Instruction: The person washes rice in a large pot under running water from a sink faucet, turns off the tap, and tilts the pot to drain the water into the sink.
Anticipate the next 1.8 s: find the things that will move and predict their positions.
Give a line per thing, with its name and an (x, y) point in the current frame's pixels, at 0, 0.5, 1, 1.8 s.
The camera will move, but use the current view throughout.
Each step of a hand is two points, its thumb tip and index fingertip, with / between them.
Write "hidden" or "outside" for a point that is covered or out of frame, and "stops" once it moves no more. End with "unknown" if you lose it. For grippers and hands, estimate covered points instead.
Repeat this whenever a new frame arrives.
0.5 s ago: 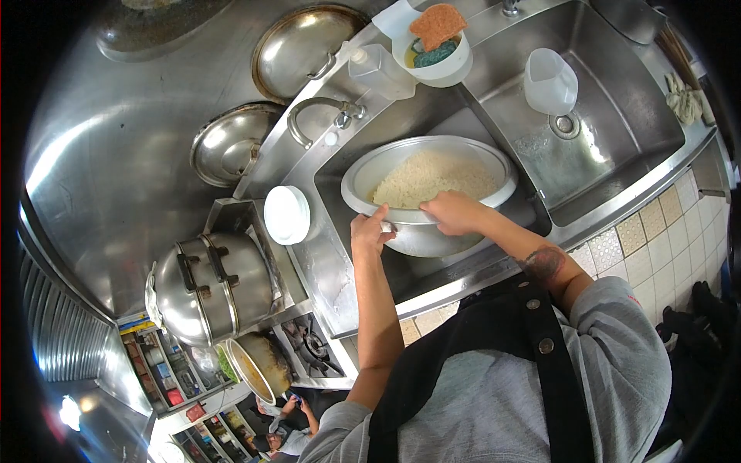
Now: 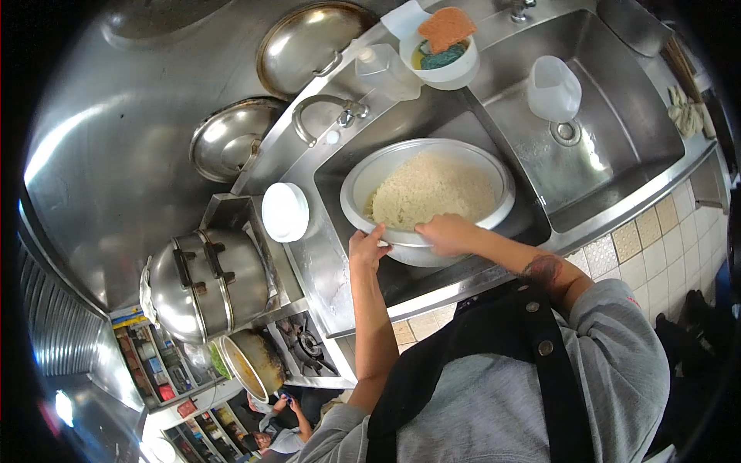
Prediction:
large aluminum pot of rice: (428, 199) (413, 215) (417, 216) (387, 228)
left hand: (381, 222)/(377, 228) (377, 258)/(377, 264) (393, 267)/(389, 279) (358, 304)/(354, 308)
right hand: (438, 244)/(427, 235) (421, 267)/(419, 252) (441, 148)/(453, 138) (402, 116)/(429, 115)

